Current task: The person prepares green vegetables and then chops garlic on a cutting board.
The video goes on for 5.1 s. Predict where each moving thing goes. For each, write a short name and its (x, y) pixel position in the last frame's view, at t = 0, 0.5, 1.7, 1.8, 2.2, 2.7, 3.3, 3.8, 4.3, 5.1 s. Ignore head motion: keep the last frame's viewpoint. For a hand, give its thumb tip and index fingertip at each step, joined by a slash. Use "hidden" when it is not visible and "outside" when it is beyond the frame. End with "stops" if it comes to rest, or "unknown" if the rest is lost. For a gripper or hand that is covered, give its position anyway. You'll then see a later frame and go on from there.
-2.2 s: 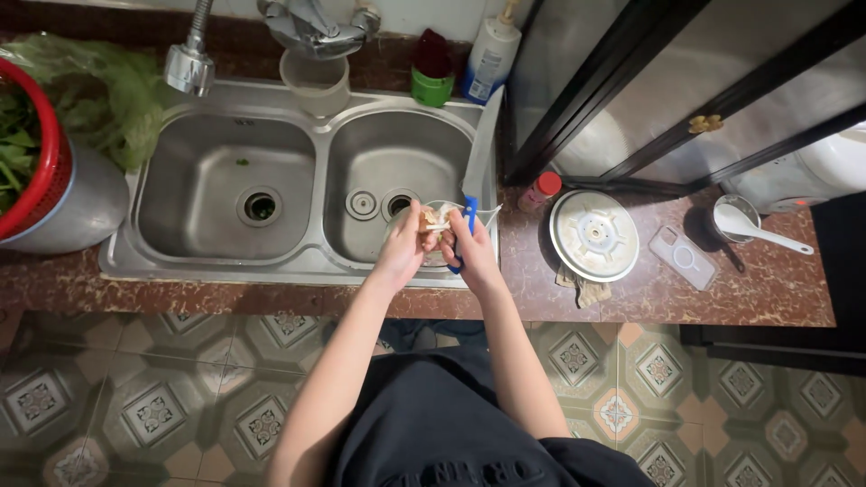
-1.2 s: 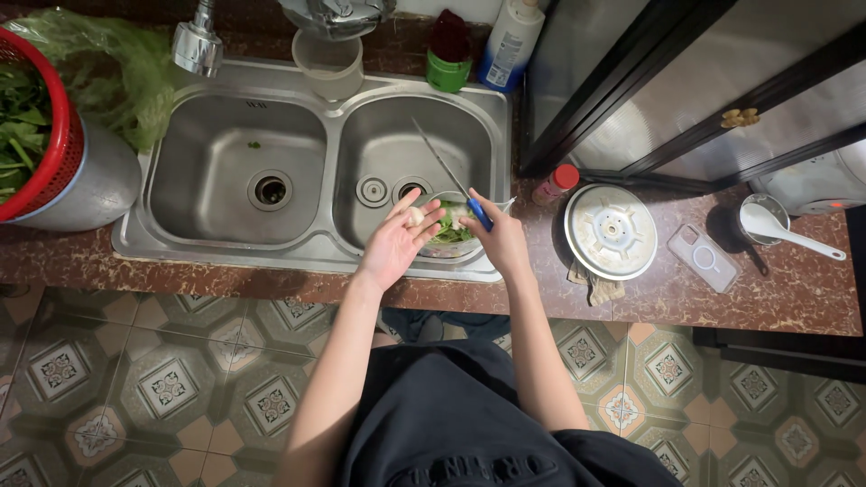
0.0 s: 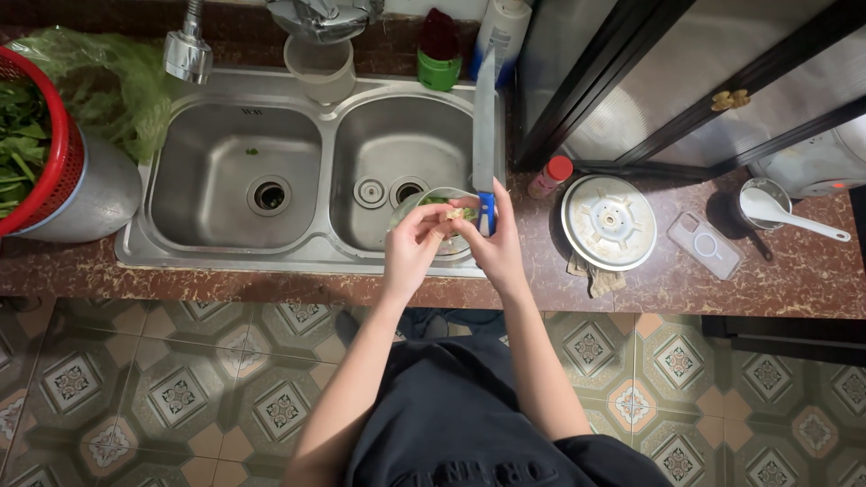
blue-handled kitchen knife: (484, 156) (481, 154) (434, 188) (432, 187) (433, 181) (459, 181) (443, 198) (426, 200) (442, 198) (449, 205)
garlic clove: (453, 215) (451, 211) (437, 197) (436, 198) (440, 199) (436, 201) (417, 203) stops
left hand: (446, 222)/(448, 205) (446, 216)/(447, 206) (442, 210)/(434, 185) (443, 211)/(434, 186) (443, 215)/(431, 190) (437, 216)/(430, 191) (418, 214)/(414, 193) stops
right hand: (457, 220)/(487, 173) (456, 215)/(481, 183) (460, 222)/(453, 190) (456, 222)/(454, 190) (456, 216)/(451, 192) (474, 206)/(455, 199) (460, 224)/(459, 209) (443, 231)/(440, 201) (456, 220)/(442, 204) (452, 226)/(465, 197)

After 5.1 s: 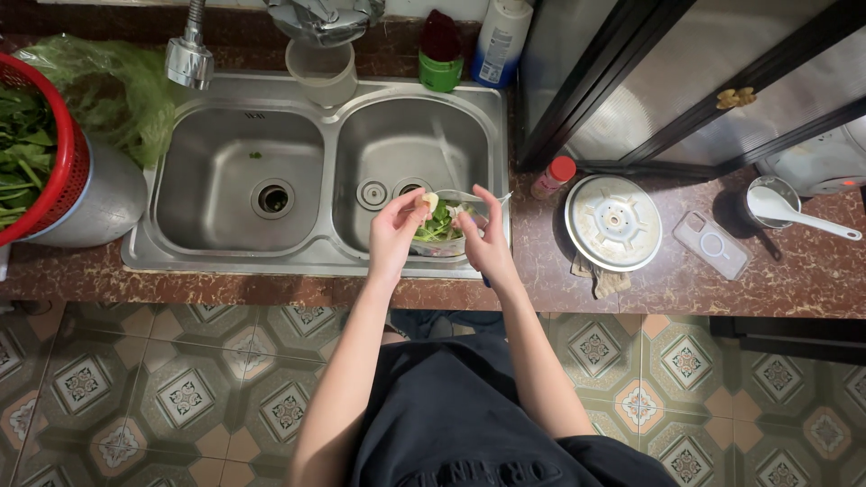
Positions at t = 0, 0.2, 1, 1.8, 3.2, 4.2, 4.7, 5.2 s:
blue-handled kitchen knife: (457, 198) (475, 182) (489, 182) (481, 181) (435, 206) (475, 204) (429, 218) (441, 209)
garlic clove: (429, 200) (442, 209) (446, 209) (450, 220) (430, 211) (416, 219) (425, 214) (425, 219)
left hand: (425, 208)/(424, 190) (434, 216)/(433, 199) (441, 216)/(435, 210) (432, 212)/(452, 224) (436, 221)/(425, 194) (415, 225)/(416, 201) (426, 225)/(425, 200) (424, 225)/(426, 204)
right hand: (460, 218)/(474, 190) (442, 222)/(477, 174) (449, 216)/(492, 176) (460, 223)/(492, 175) (450, 235)/(445, 207) (482, 214)/(469, 202) (445, 242)/(433, 215) (455, 229)/(442, 209)

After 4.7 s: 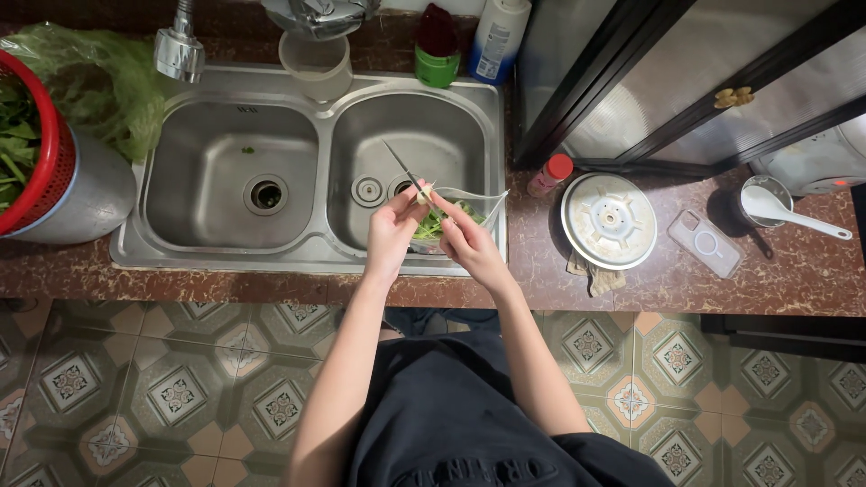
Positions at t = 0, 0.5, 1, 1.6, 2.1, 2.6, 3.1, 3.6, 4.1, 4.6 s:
blue-handled kitchen knife: (428, 199) (440, 190) (451, 192) (435, 193) (439, 194) (441, 194) (449, 211) (426, 210) (439, 205) (444, 215)
garlic clove: (424, 195) (424, 200) (419, 198) (418, 201) (423, 207) (420, 207) (410, 206) (420, 210) (411, 215) (409, 210)
left hand: (425, 206)/(424, 181) (423, 207)/(425, 185) (416, 208)/(419, 183) (407, 204)/(418, 191) (413, 205)/(428, 204) (419, 202)/(429, 200) (396, 202)/(419, 197) (417, 210)/(425, 197) (407, 211)/(420, 205) (395, 208)/(410, 209)
right hand: (444, 223)/(432, 196) (455, 210)/(441, 190) (462, 209)/(452, 185) (450, 209)/(431, 193) (453, 210)/(436, 196) (455, 209)/(439, 194) (453, 224)/(451, 211) (444, 228)/(429, 205) (451, 223)/(439, 201) (450, 227)/(447, 207)

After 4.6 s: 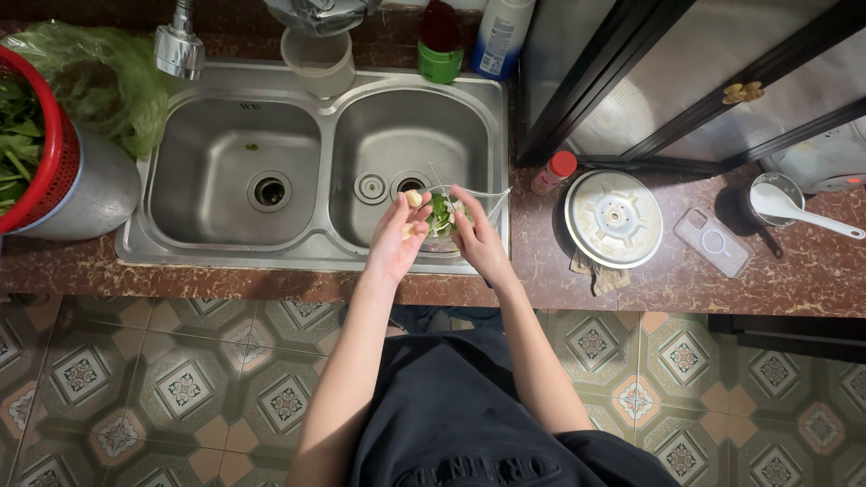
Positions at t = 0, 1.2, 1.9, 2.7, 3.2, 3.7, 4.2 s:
blue-handled kitchen knife: (449, 203) (476, 184) (463, 195) (477, 198) (480, 194) (466, 191) (466, 195)
garlic clove: (407, 233) (449, 203) (425, 185) (438, 194) (445, 199) (454, 179) (450, 187)
left hand: (399, 196)/(414, 196) (414, 201)/(416, 185) (413, 183)/(422, 173) (450, 212)/(449, 187) (445, 200)/(447, 187) (447, 182)/(456, 178) (449, 186)/(456, 190)
right hand: (455, 215)/(452, 194) (445, 207)/(488, 161) (473, 197)/(467, 188) (483, 197)/(477, 178) (487, 195)/(482, 170) (476, 206)/(464, 178) (481, 212)/(469, 183)

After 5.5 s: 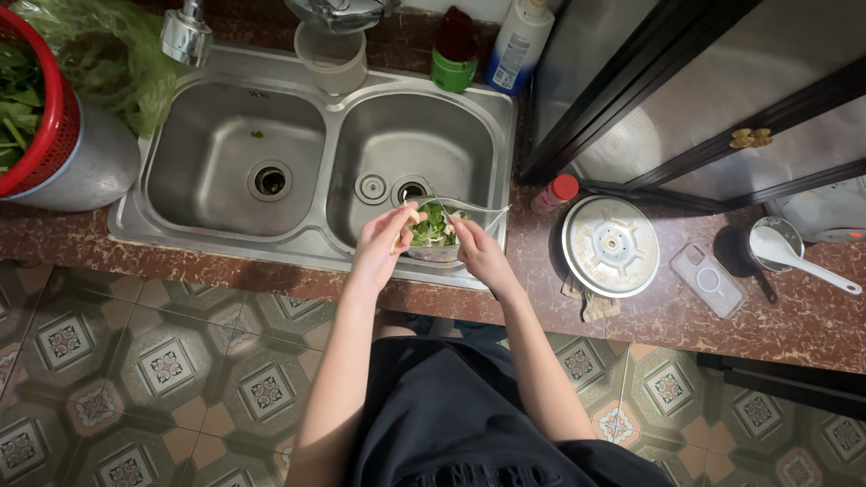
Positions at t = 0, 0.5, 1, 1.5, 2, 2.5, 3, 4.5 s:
blue-handled kitchen knife: (449, 221) (431, 217) (427, 217) (434, 218) (473, 194) (442, 219) (460, 213) (435, 205)
garlic clove: (411, 207) (414, 203) (411, 213) (423, 209) (427, 217) (427, 219) (437, 243) (428, 208)
left hand: (408, 212)/(418, 209) (414, 209)/(424, 202) (412, 211)/(423, 210) (418, 210)/(434, 207) (426, 219)/(436, 213) (426, 218)/(437, 215) (434, 238)/(447, 238) (426, 214)/(427, 209)
right hand: (458, 227)/(451, 218) (441, 235)/(434, 206) (437, 236)/(433, 210) (448, 232)/(437, 219) (483, 215)/(472, 201) (453, 234)/(441, 212) (459, 225)/(452, 204) (447, 221)/(438, 202)

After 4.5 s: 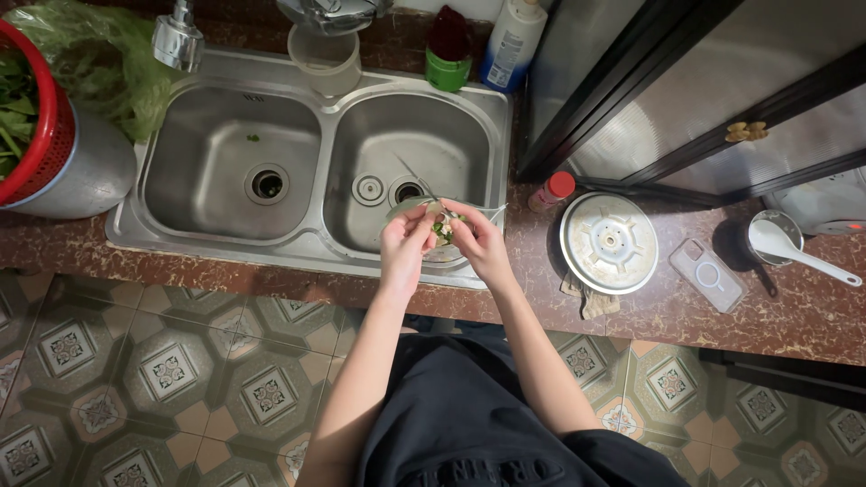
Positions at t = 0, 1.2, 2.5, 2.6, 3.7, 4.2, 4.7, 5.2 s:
blue-handled kitchen knife: (440, 207) (452, 210) (413, 219) (421, 219) (450, 216) (441, 215) (433, 215) (447, 223)
garlic clove: (433, 210) (433, 228) (404, 220) (416, 212) (415, 216) (412, 214) (420, 215) (430, 225)
left hand: (430, 215)/(432, 210) (432, 234)/(437, 216) (402, 212)/(418, 214) (406, 207)/(425, 207) (404, 210)/(422, 202) (407, 212)/(418, 205) (418, 218)/(424, 204) (425, 221)/(436, 219)
right hand: (452, 224)/(443, 204) (463, 223)/(448, 212) (428, 236)/(421, 216) (437, 232)/(426, 217) (458, 226)/(450, 204) (450, 227)/(439, 206) (450, 232)/(433, 215) (454, 227)/(443, 210)

